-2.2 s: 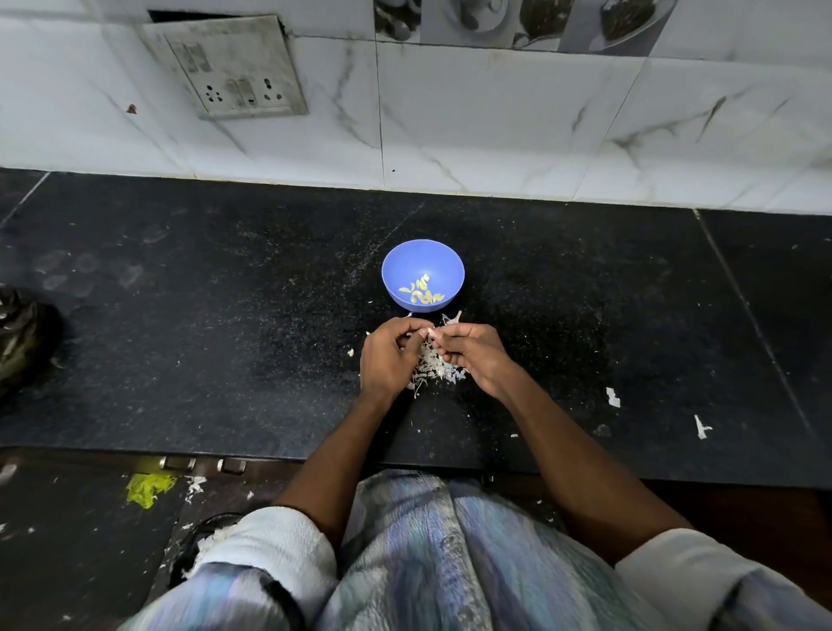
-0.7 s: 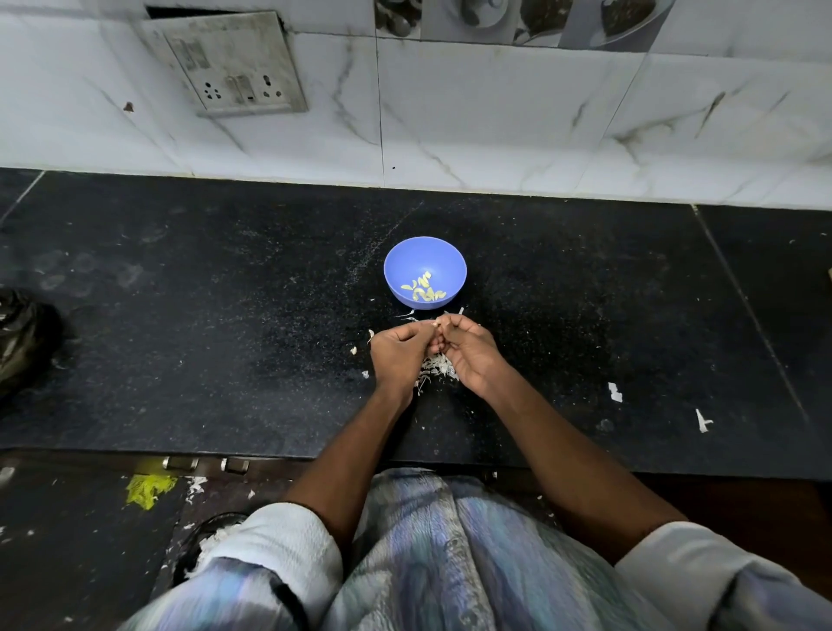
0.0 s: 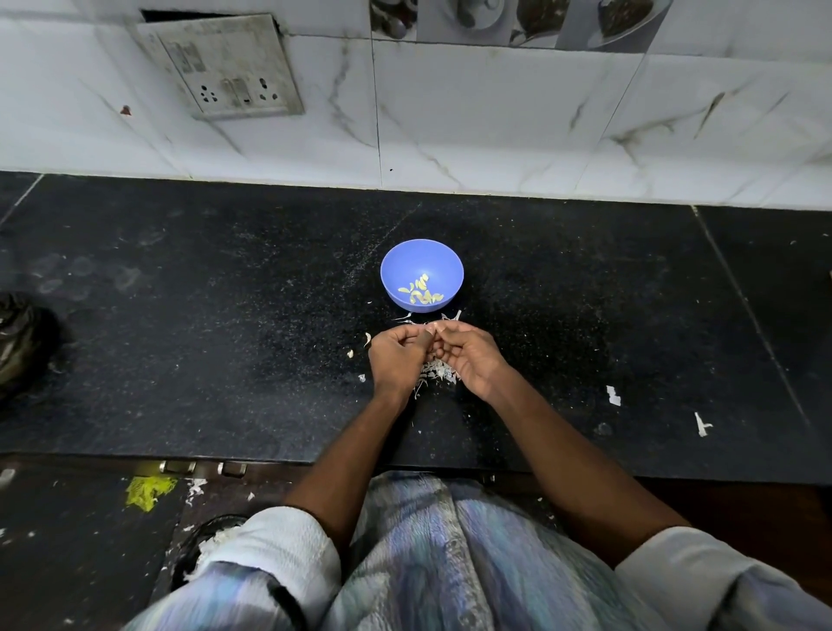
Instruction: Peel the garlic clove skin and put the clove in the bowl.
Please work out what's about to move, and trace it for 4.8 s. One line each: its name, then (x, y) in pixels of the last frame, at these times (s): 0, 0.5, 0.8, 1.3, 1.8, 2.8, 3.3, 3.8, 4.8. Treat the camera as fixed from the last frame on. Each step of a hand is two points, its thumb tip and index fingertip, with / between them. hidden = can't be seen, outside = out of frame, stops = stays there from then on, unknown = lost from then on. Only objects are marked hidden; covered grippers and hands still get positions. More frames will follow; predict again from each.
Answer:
left hand: (431, 330)/(434, 336) (428, 337)/(435, 340) (422, 343)/(426, 336) (424, 339)/(429, 339) (425, 343)/(429, 344) (434, 349)/(429, 360) (424, 346)/(427, 347) (411, 335)/(418, 343) (416, 339)/(421, 341)
right hand: (437, 336)/(430, 329) (445, 325)/(438, 319) (439, 335)/(435, 327) (433, 328)/(432, 333) (433, 328)/(434, 338) (434, 342)/(437, 344) (433, 341)/(432, 348) (438, 337)/(434, 337) (428, 343)/(427, 346)

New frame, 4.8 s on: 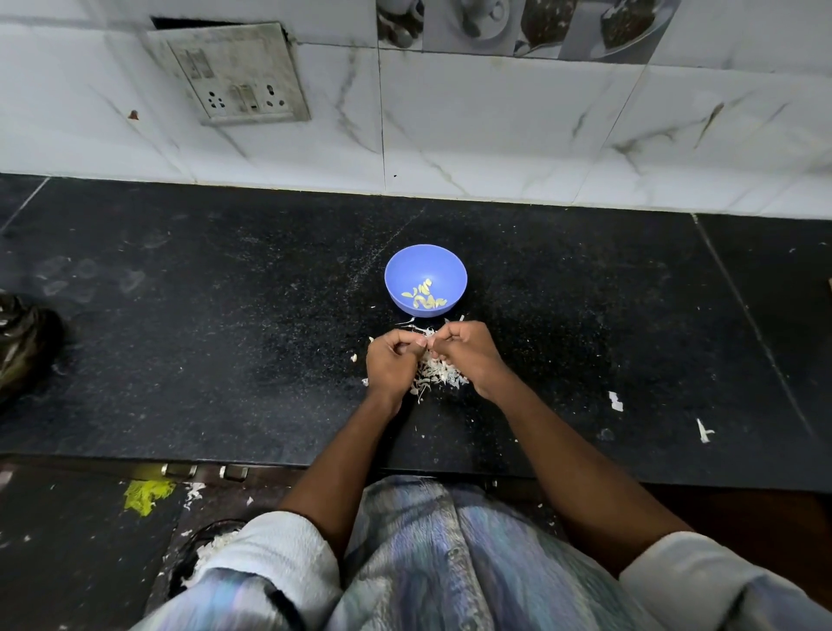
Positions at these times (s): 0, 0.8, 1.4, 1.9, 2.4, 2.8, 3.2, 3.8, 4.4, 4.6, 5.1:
left hand: (420, 344)/(425, 345) (424, 338)/(431, 338) (420, 340)/(425, 334) (416, 343)/(429, 345) (422, 348)/(422, 338) (426, 355)/(426, 339) (421, 342)/(421, 337) (422, 339)/(417, 328) (429, 338)/(424, 328) (428, 341)/(425, 331) (421, 341)/(417, 333)
right hand: (432, 348)/(431, 350) (436, 344)/(436, 343) (437, 339)/(431, 340) (442, 346)/(434, 348) (445, 347)/(440, 349) (450, 342)/(441, 338) (445, 337)/(446, 336) (432, 337)/(430, 337) (433, 338)/(430, 337) (434, 341)/(430, 339) (425, 344)/(426, 337)

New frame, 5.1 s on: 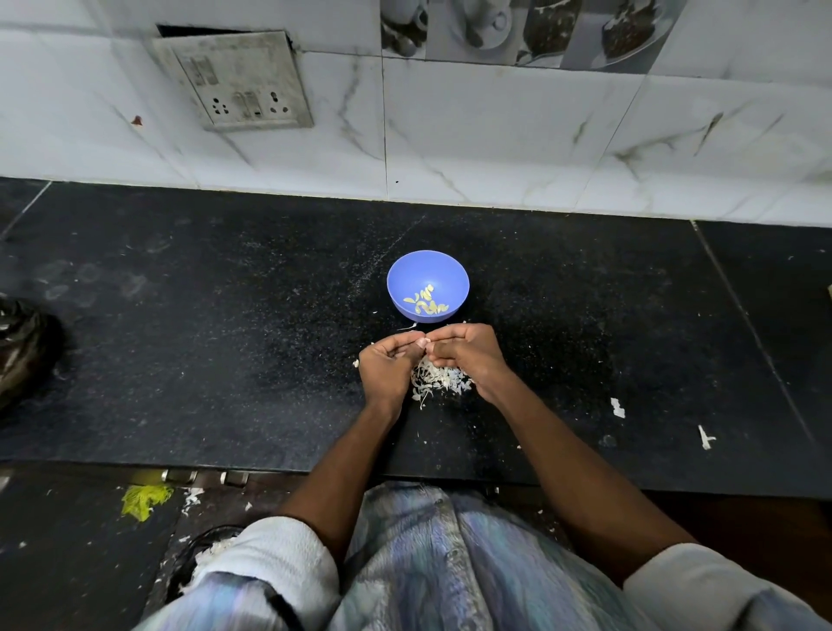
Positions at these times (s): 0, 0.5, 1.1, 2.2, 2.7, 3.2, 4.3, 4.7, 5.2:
small garlic clove: (424, 342) (427, 341) (429, 343) (431, 342) (445, 333) (437, 298) hidden hidden hidden
slender garlic clove: (373, 346) (373, 346) (373, 346) (373, 346) (373, 346) hidden (372, 345) (373, 346) (408, 341)
left hand: (423, 346)/(419, 338) (418, 342)/(423, 342) (427, 347)/(426, 351) (431, 353)/(424, 348) (421, 358)/(428, 354) (422, 342)/(419, 350) (342, 358)/(358, 337) (348, 358)/(367, 341) (404, 350)/(410, 335)
right hand: (428, 349)/(428, 343) (434, 346)/(431, 343) (435, 345)/(429, 342) (437, 344)/(433, 348) (439, 337)/(436, 334) (443, 308)/(438, 295) (384, 347)/(368, 337) (390, 347)/(380, 348) (412, 345)/(411, 340)

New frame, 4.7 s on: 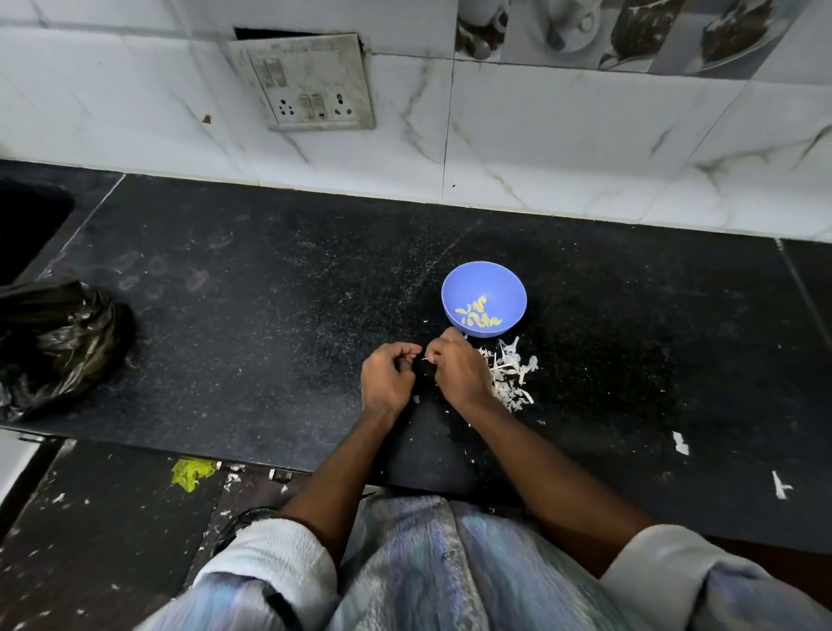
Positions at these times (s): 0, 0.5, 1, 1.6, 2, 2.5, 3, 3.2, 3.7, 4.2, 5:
slender garlic clove: (425, 359) (463, 358) (485, 365) (479, 361) (481, 360) (478, 355) (480, 359) (485, 360) (485, 365) (481, 363) (490, 359)
left hand: (399, 368)/(418, 352) (457, 366)/(464, 351) (478, 369)/(477, 363) (469, 360)/(470, 361) (474, 359)/(479, 362) (469, 358)/(476, 363) (468, 361)/(473, 358) (474, 363)/(480, 361) (479, 364)/(481, 366) (478, 366)/(481, 369) (481, 361)/(489, 365)
right hand: (441, 360)/(431, 360) (465, 362)/(465, 357) (495, 374)/(490, 363) (479, 364)/(480, 360) (491, 368)/(483, 361) (494, 359)/(500, 366) (481, 364)/(480, 357) (486, 358)/(484, 355) (490, 367)/(483, 362) (491, 367)/(484, 359) (495, 360)/(488, 354)

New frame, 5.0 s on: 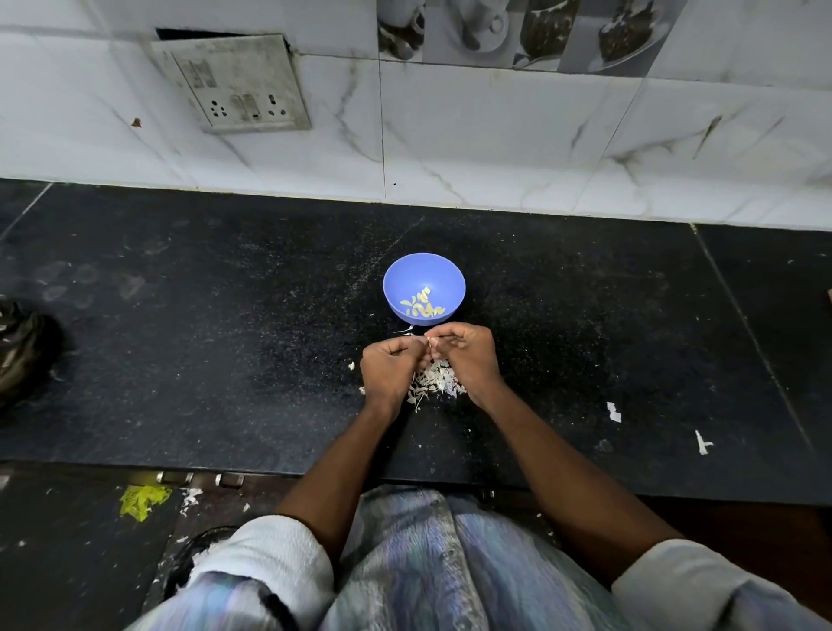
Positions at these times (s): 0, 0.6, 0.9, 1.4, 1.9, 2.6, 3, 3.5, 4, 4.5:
left hand: (422, 346)/(429, 349) (425, 346)/(429, 348) (422, 349)/(425, 348) (412, 349)/(420, 351) (419, 349)/(421, 345) (421, 355)/(425, 350) (424, 355)/(426, 352) (425, 356)/(409, 377) (421, 350)/(426, 350) (421, 358)/(424, 355)

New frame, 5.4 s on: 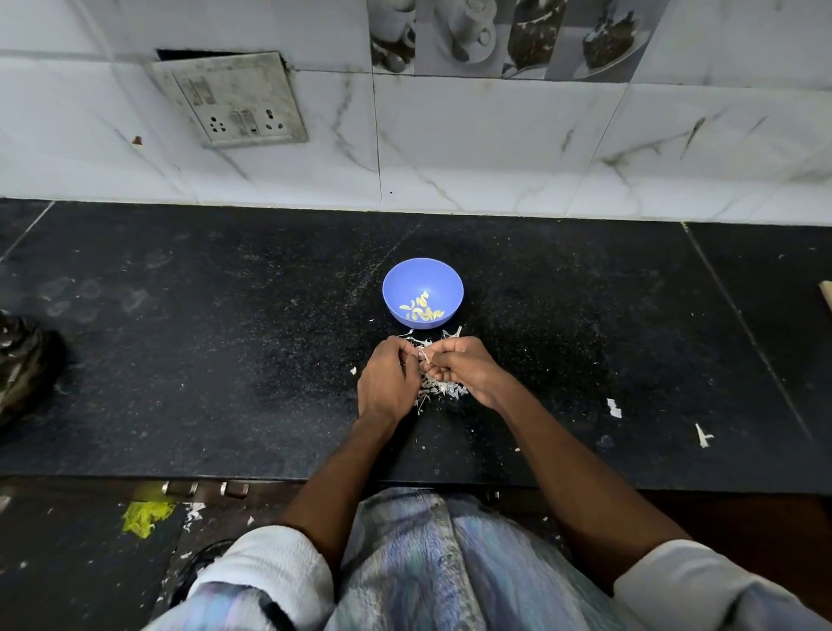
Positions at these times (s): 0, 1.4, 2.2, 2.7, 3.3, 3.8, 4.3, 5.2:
left hand: (409, 354)/(412, 355) (420, 356)/(418, 355) (415, 359)/(407, 378) (419, 353)/(421, 363) (408, 352)/(411, 360) (425, 354)/(427, 347) stops

